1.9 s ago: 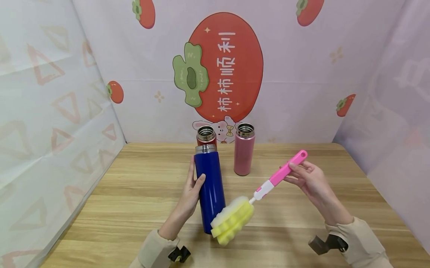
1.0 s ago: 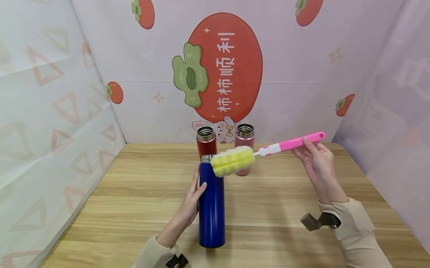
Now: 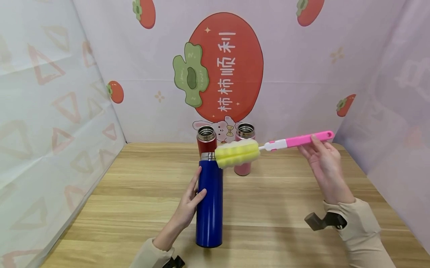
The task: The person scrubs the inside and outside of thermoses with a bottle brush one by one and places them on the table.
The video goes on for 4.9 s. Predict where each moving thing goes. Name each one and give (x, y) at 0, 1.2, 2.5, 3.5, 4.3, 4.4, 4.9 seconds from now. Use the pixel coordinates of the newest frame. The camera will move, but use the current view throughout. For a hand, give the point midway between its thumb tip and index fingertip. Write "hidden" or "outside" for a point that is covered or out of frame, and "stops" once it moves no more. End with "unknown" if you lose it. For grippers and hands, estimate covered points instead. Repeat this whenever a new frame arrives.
yellow sponge bottle brush with pink handle: (273, 146) (265, 187) (270, 152) (272, 146) (264, 178) (264, 182) (263, 182)
left hand: (202, 179) (198, 171) (203, 180) (203, 185) (196, 175) stops
right hand: (315, 137) (294, 157) (308, 137) (312, 135) (297, 152) (294, 155) (293, 155)

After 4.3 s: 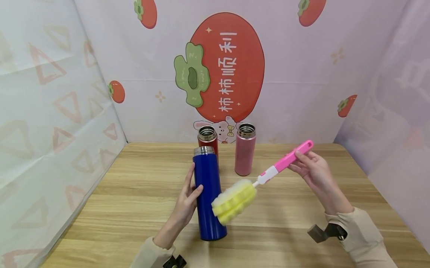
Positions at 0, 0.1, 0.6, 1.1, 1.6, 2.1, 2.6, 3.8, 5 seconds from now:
blue thermos: (209, 194) (209, 194) (211, 195) (213, 200) (211, 203) (211, 200) (214, 204) (213, 192) (214, 197)
yellow sponge bottle brush with pink handle: (265, 179) (264, 183) (264, 183) (268, 157) (271, 151) (275, 150) (277, 148) (265, 190) (274, 148)
left hand: (196, 175) (197, 174) (199, 176) (202, 179) (203, 181) (208, 187) (205, 189) (201, 178) (204, 182)
right hand: (298, 153) (295, 155) (294, 155) (306, 142) (311, 140) (315, 141) (318, 139) (295, 160) (313, 137)

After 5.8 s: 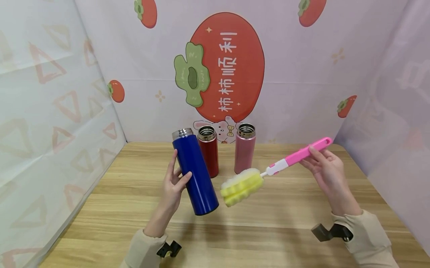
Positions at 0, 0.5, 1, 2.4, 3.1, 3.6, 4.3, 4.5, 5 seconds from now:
blue thermos: (196, 173) (189, 165) (188, 165) (186, 166) (188, 165) (187, 163) (185, 169) (186, 169) (177, 162)
yellow sponge bottle brush with pink handle: (275, 168) (269, 177) (264, 175) (267, 180) (254, 183) (251, 187) (265, 181) (264, 181) (270, 183)
left hand: (182, 162) (173, 156) (171, 156) (168, 160) (168, 158) (171, 158) (170, 163) (170, 164) (166, 160)
right hand: (313, 148) (303, 155) (297, 160) (301, 164) (284, 166) (284, 167) (297, 166) (297, 166) (305, 169)

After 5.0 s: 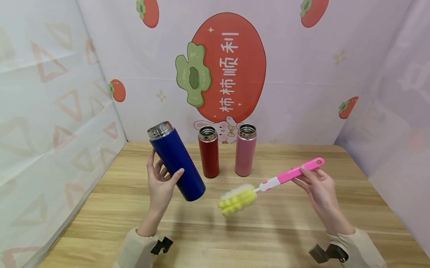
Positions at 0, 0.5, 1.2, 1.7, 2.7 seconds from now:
blue thermos: (178, 162) (170, 157) (162, 157) (160, 161) (160, 161)
yellow sponge bottle brush with pink handle: (270, 184) (286, 182) (291, 184) stops
left hand: (167, 160) (165, 156) (157, 156) (156, 160) (174, 172)
right hand: (305, 170) (325, 169) unknown

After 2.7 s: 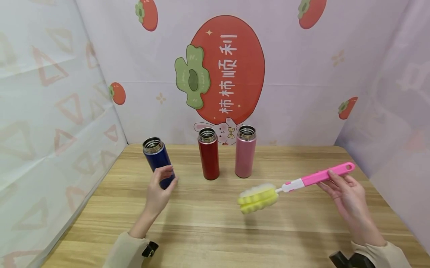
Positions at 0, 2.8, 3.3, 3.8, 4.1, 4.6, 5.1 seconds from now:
red thermos: (209, 154) (226, 195) (230, 203) (231, 205) stops
yellow sponge bottle brush with pink handle: (294, 185) hidden hidden hidden (289, 138) (254, 129) (229, 138)
left hand: (174, 174) (228, 188) (233, 198) stops

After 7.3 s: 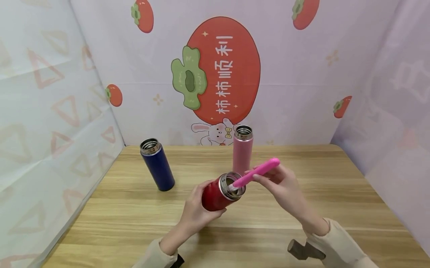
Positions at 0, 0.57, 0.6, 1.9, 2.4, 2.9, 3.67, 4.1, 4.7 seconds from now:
red thermos: (216, 196) (211, 199) (211, 199) (204, 201) (202, 201) (204, 200) (211, 198) stops
yellow sponge bottle brush with pink handle: (235, 185) (237, 190) (237, 190) (254, 185) (259, 182) (254, 181) (241, 186) (241, 185) (248, 182)
left hand: (220, 198) (215, 201) (215, 201) (208, 203) (207, 203) (210, 200) (218, 199) (218, 199) (214, 199)
right hand: (254, 175) (264, 181) (265, 181) (302, 169) (307, 166) (300, 165) (265, 176) (268, 175) (290, 163)

